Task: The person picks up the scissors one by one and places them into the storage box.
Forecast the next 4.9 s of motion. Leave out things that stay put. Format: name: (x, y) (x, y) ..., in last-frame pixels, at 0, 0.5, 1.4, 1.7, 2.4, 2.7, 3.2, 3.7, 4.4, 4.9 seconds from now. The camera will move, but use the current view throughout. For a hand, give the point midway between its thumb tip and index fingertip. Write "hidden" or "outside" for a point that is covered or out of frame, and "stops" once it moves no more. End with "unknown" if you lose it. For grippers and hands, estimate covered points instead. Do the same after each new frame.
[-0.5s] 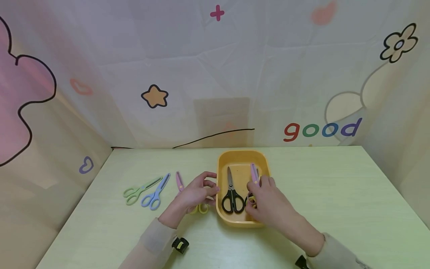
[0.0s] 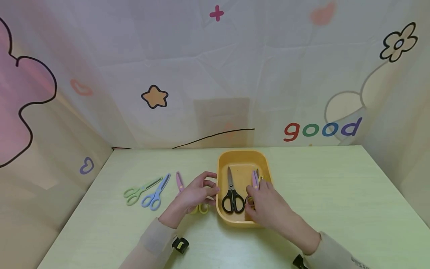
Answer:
yellow scissors: (200, 205) (200, 205) (200, 205) (200, 205) (200, 205) (200, 205) (200, 205) (200, 205) (201, 193) (198, 191)
left hand: (221, 179) (221, 179) (221, 180) (221, 179) (221, 179) (221, 179) (221, 180) (216, 182) (210, 203) (207, 202)
right hand: (249, 197) (251, 198) (257, 183) (265, 174) (269, 177) stops

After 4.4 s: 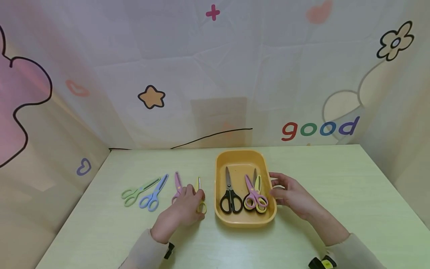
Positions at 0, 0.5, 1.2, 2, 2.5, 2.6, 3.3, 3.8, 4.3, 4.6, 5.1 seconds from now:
yellow scissors: (199, 194) (196, 191) (198, 187) (197, 183) (196, 175) (197, 172) (219, 167) (236, 177) (235, 183) (233, 186) (232, 187)
left hand: (208, 204) (205, 202) (208, 198) (207, 193) (206, 184) (208, 182) (229, 180) (243, 189) (240, 192) stops

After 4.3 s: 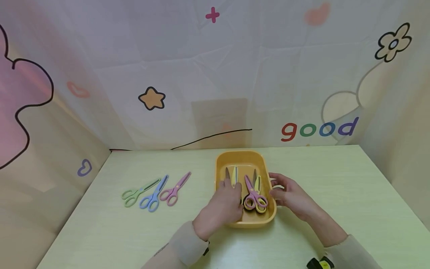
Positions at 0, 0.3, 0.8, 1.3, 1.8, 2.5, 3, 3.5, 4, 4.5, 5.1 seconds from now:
pink scissors: (177, 188) (177, 188) (177, 188) (177, 188) (177, 188) (178, 186) (177, 187) (184, 186) (189, 185) stops
left hand: (240, 193) (239, 195) (241, 194) (241, 182) (222, 172) (191, 187) (184, 188) (191, 188) (197, 186) (197, 196) (196, 190)

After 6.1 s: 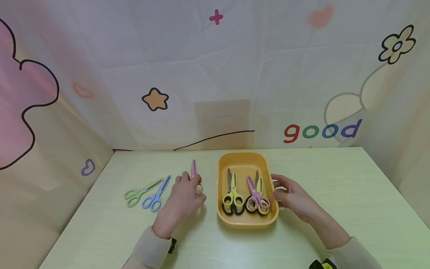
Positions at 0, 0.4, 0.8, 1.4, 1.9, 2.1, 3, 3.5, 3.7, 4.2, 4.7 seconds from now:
pink scissors: (193, 176) (197, 172) (203, 168) (226, 168) (235, 177) (236, 181) (231, 187) stops
left hand: (204, 186) (208, 182) (214, 180) (235, 181) (242, 190) (242, 194) (241, 192) (240, 188) (236, 188) (206, 189) (180, 198)

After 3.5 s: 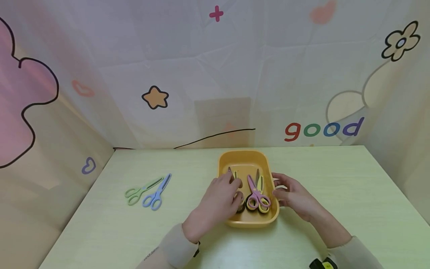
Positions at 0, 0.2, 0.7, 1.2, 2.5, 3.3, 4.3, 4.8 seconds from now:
blue scissors: (159, 192) (159, 192) (159, 192) (161, 188) (172, 189) (189, 186) stops
left hand: (240, 187) (236, 187) (207, 187) (181, 196) (177, 196) (197, 196) (197, 199) (199, 196)

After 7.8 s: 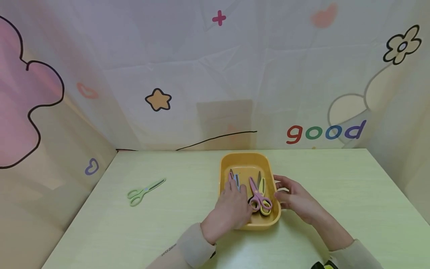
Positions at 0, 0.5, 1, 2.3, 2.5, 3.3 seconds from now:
left hand: (246, 192) (245, 190) (242, 184) (192, 189) (185, 189) (168, 190)

